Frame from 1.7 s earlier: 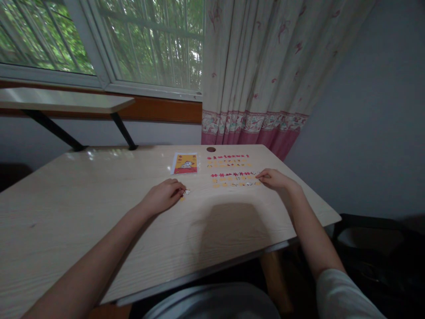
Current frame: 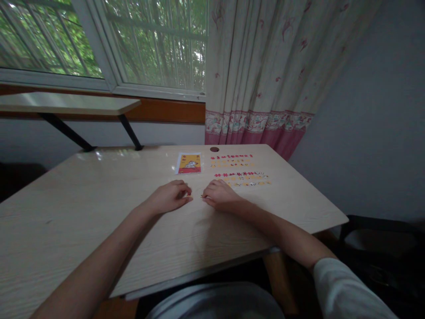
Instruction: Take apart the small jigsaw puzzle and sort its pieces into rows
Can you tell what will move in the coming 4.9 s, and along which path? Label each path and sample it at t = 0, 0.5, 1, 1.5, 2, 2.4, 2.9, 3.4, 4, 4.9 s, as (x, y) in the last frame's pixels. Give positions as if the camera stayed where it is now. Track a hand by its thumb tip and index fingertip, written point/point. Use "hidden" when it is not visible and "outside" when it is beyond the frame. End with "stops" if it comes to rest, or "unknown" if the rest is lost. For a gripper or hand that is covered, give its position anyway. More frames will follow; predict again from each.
white puzzle piece: (203, 196) (205, 197) (206, 200) (200, 190) (201, 187) (217, 173) (250, 170) (272, 177) stops
red and yellow puzzle piece: hidden hidden hidden hidden hidden (191, 195) (191, 196) (190, 194) (190, 194) (199, 189)
left hand: (191, 197)/(191, 195) (191, 197)/(193, 195) (193, 198)/(197, 195) (199, 191)/(197, 194) (197, 187)/(196, 192) (187, 190)/(188, 192) (190, 195)/(190, 191) (190, 198)/(190, 194) (189, 197)/(191, 194) (201, 193)/(196, 185)
right hand: (203, 200)/(204, 198) (204, 203)/(205, 197) (205, 206)/(206, 199) (200, 194)/(200, 188) (205, 191)/(202, 184) (220, 177)/(218, 171) (251, 170)/(250, 167) (274, 177)/(272, 175) (256, 171)/(253, 169) (203, 197)/(201, 190)

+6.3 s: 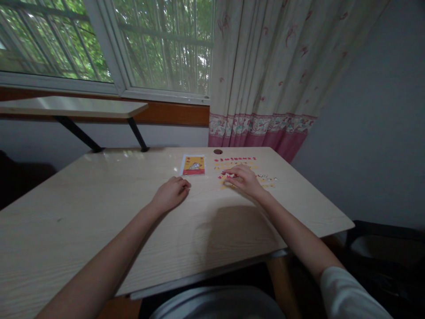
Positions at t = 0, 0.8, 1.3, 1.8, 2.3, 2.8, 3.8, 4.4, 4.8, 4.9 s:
yellow and red puzzle picture card: (194, 165) (194, 165) (194, 165) (193, 164) (196, 172) (198, 189) stops
red and yellow puzzle piece: (226, 175) (255, 159) stops
left hand: (188, 190)/(189, 189) (190, 190)/(191, 193) (191, 190)/(192, 193) (186, 182)/(188, 179) (193, 188)/(193, 183) (190, 200)/(191, 193) (184, 191)/(185, 181) (184, 192)/(185, 180) unknown
right hand: (226, 181)/(224, 174) (255, 162)/(257, 162) (257, 164)/(257, 161) (219, 198)/(216, 196) (216, 201)/(213, 199) (212, 210)/(207, 204) (213, 210)/(207, 205) (213, 210)/(207, 205) (233, 173)/(230, 172) (237, 170)/(234, 168)

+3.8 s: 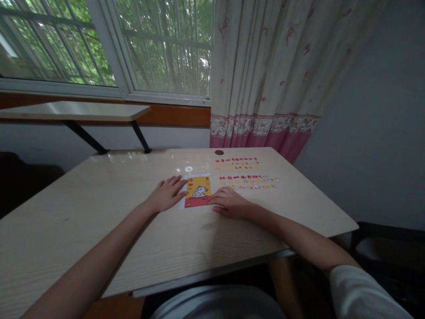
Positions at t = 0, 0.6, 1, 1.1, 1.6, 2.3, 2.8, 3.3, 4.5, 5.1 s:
yellow and red puzzle picture card: (198, 191) (199, 190) (199, 190) (199, 190) (199, 190) (199, 190) (199, 190) (194, 198) stops
yellow puzzle piece with red mark: hidden hidden hidden hidden (234, 165) (222, 169) (202, 189) hidden (187, 186) (187, 187)
right hand: (214, 210)/(208, 205) (214, 211)/(208, 205) (235, 174)/(232, 173) (239, 171)/(236, 168) (238, 171)/(235, 168) (222, 172)/(222, 170) (204, 189)/(206, 186) (203, 213)/(199, 207) stops

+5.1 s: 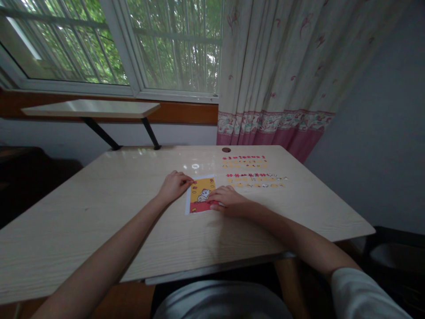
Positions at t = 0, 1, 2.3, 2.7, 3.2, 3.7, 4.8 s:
yellow and red puzzle picture card: (202, 195) (203, 194) (206, 198) (206, 198) (206, 198) (206, 198) (212, 203)
yellow puzzle piece with red mark: (195, 183) (195, 181) (202, 186) stops
yellow puzzle piece with red mark: hidden hidden hidden hidden hidden (246, 160) (221, 183)
right hand: (211, 208)/(206, 203) (224, 188)/(224, 188) (275, 168)/(275, 169) (275, 168)/(275, 169) (248, 162)/(247, 159) (246, 164)/(247, 163) (223, 182)/(219, 183)

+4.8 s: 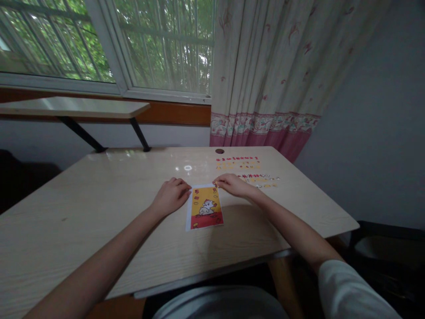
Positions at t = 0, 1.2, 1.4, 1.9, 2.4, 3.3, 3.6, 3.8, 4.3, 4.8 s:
left hand: (189, 192)/(191, 190) (190, 193)/(191, 191) (190, 192)/(190, 190) (190, 192)/(192, 190) (193, 192)/(192, 191) (193, 191)/(193, 190) (189, 192)/(188, 190) (189, 195)/(189, 190) (189, 202)/(190, 192) (189, 202)/(189, 193)
right hand: (217, 184)/(213, 185) (217, 190)/(216, 190) (217, 189)/(216, 189) (217, 189)/(217, 189) (217, 189)/(217, 190) (217, 189)/(217, 189) (223, 182)/(223, 183) (225, 183)/(225, 183) (223, 188)/(222, 186) (223, 187)/(222, 187)

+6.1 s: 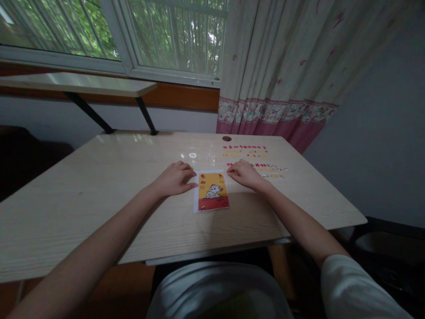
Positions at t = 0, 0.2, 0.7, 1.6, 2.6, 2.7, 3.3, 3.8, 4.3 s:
right hand: (229, 174)/(228, 174) (229, 174)/(228, 174) (228, 175)/(228, 175) (269, 156)/(267, 157) (277, 159)/(276, 159) (276, 159)/(274, 159) (270, 158)/(268, 156) (267, 157)/(268, 157) (267, 157)/(266, 154)

